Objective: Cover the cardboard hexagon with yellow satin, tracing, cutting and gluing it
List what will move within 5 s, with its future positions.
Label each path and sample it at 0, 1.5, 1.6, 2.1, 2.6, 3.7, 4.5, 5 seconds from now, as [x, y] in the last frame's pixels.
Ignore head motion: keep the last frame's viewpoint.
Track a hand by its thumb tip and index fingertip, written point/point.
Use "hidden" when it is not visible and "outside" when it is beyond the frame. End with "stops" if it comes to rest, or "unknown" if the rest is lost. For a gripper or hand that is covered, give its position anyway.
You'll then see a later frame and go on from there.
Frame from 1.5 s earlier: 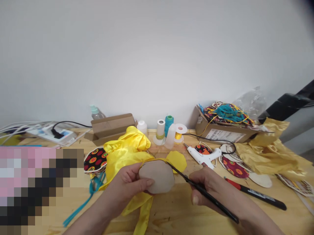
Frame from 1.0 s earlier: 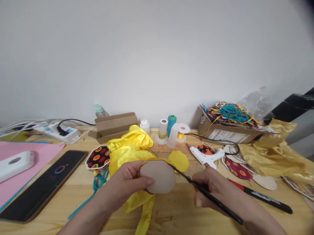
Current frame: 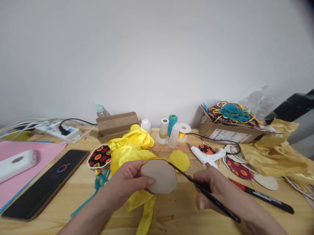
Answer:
cardboard hexagon with yellow satin backing: [159, 176] [160, 177] [160, 177] [160, 177] [160, 176] [165, 187] [164, 190] [163, 191]
black scissors: [200, 187] [198, 187] [198, 187] [203, 189] [206, 190] [202, 191] stops
left hand: [156, 180]/[161, 168] [158, 182]/[162, 168] [157, 181]/[162, 169] [158, 182]/[163, 169] [157, 179]/[162, 167] [161, 193]/[168, 186] [158, 195]/[165, 193] [157, 195]/[162, 194]
right hand: [190, 205]/[208, 199] [187, 204]/[202, 205] [189, 203]/[203, 204] [194, 208]/[207, 196] [197, 210]/[211, 199] [190, 214]/[207, 203] [193, 214]/[211, 203] [195, 215]/[211, 206]

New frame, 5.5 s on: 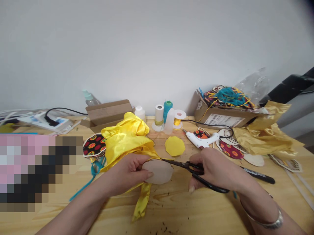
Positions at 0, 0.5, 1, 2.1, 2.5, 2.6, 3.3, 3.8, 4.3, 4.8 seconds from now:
cardboard hexagon with yellow satin backing: [158, 172] [158, 173] [159, 175] [160, 175] [160, 175] [160, 176] [161, 178] [160, 175] [163, 181] [162, 178]
black scissors: [194, 170] [193, 171] [192, 172] [191, 172] [191, 173] [190, 174] [190, 173] [194, 156] [181, 151] [176, 153]
left hand: [153, 175]/[161, 174] [152, 178]/[160, 177] [152, 180]/[158, 181] unknown
right hand: [186, 189]/[204, 178] [184, 189]/[201, 177] [183, 193]/[198, 180] [182, 188]/[199, 181] [182, 191]/[200, 180] [181, 193]/[198, 180] [178, 186]/[197, 180] [180, 166]/[195, 167] [169, 181]/[180, 163] [167, 170]/[174, 163]

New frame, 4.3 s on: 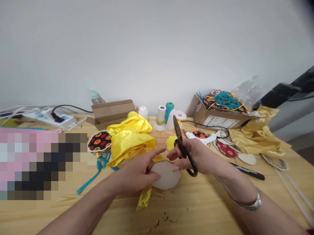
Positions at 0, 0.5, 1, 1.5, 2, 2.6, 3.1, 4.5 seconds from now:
cardboard hexagon with yellow satin backing: [165, 175] [164, 172] [167, 155] [163, 155] [161, 155] [161, 155] [163, 160] [164, 153]
black scissors: [183, 147] [178, 149] [190, 138] [190, 143] [188, 143] [186, 141] [186, 149] [188, 145]
left hand: [156, 177]/[164, 150] [161, 172]/[164, 145] [164, 162]/[164, 149] [167, 161]/[167, 147] [163, 153]/[166, 147] [161, 157]/[166, 154] [163, 156]/[167, 151] [163, 154]/[165, 148]
right hand: [172, 172]/[181, 157] [169, 164]/[176, 158] [172, 147]/[183, 147] [170, 147]/[182, 150] [169, 148]/[180, 150] [170, 154]/[182, 148] [170, 157]/[181, 157] [172, 153]/[182, 151]

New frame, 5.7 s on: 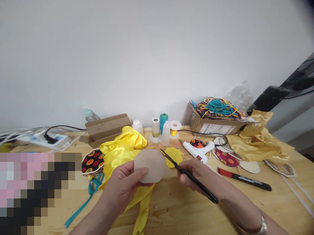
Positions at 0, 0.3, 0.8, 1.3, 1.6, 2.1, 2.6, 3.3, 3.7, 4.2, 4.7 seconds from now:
cardboard hexagon with yellow satin backing: [150, 166] [150, 166] [150, 167] [150, 167] [151, 168] [151, 169] [151, 169] [150, 168] [152, 170] [155, 175] [155, 176]
black scissors: [186, 173] [186, 173] [187, 174] [187, 174] [187, 174] [187, 176] [186, 176] [186, 175] [187, 175] [189, 178] [191, 178]
left hand: [149, 166]/[151, 161] [150, 168]/[151, 162] [150, 168]/[152, 163] [150, 168]/[152, 163] [150, 169]/[153, 163] [151, 172]/[154, 165] [151, 172]/[154, 165] [147, 170]/[152, 163] [150, 172]/[153, 165] [152, 177]/[156, 169] [153, 178]/[157, 171]
right hand: [175, 178]/[192, 183] [175, 181]/[194, 183] [173, 181]/[193, 182] [174, 183]/[192, 184] [174, 183]/[193, 181] [171, 189]/[190, 185] [172, 192]/[190, 189] [171, 190]/[192, 187] [174, 190]/[191, 185] [175, 196]/[193, 187] [179, 195]/[194, 185]

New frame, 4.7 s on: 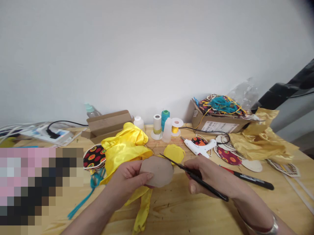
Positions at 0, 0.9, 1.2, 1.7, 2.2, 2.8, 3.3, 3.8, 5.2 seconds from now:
left hand: [154, 174]/[158, 167] [155, 175]/[158, 170] [155, 175]/[159, 169] [154, 176]/[159, 170] [154, 177]/[156, 176] [153, 178]/[157, 173] [153, 178]/[157, 177] [155, 180]/[159, 179] [153, 179]/[155, 179]
right hand: [181, 191]/[196, 182] [180, 193]/[196, 182] [180, 194]/[197, 185] [185, 193]/[197, 186] [186, 192]/[192, 191] [185, 194]/[193, 190] [185, 196]/[200, 188] [184, 197]/[201, 187] [183, 195]/[196, 190]

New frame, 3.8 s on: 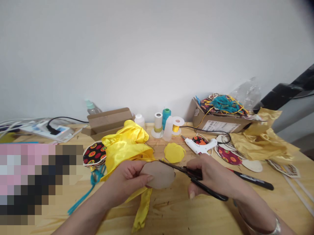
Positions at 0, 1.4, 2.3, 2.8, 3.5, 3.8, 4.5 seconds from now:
cardboard hexagon with yellow satin backing: [158, 175] [157, 173] [148, 155] [155, 163] [157, 173] [160, 179] [161, 176]
black scissors: [193, 176] [193, 174] [204, 170] [235, 173] [246, 162] stops
left hand: [156, 178]/[159, 177] [154, 176]/[156, 177] [149, 155]/[151, 151] [156, 163]/[157, 158] [156, 172]/[161, 167] [160, 182]/[164, 180] [159, 181]/[163, 167]
right hand: [184, 196]/[201, 186] [183, 193]/[197, 188] [195, 177]/[206, 174] [236, 176]/[236, 178] [210, 150]/[207, 150] [166, 171]/[165, 160] [169, 172]/[169, 175]

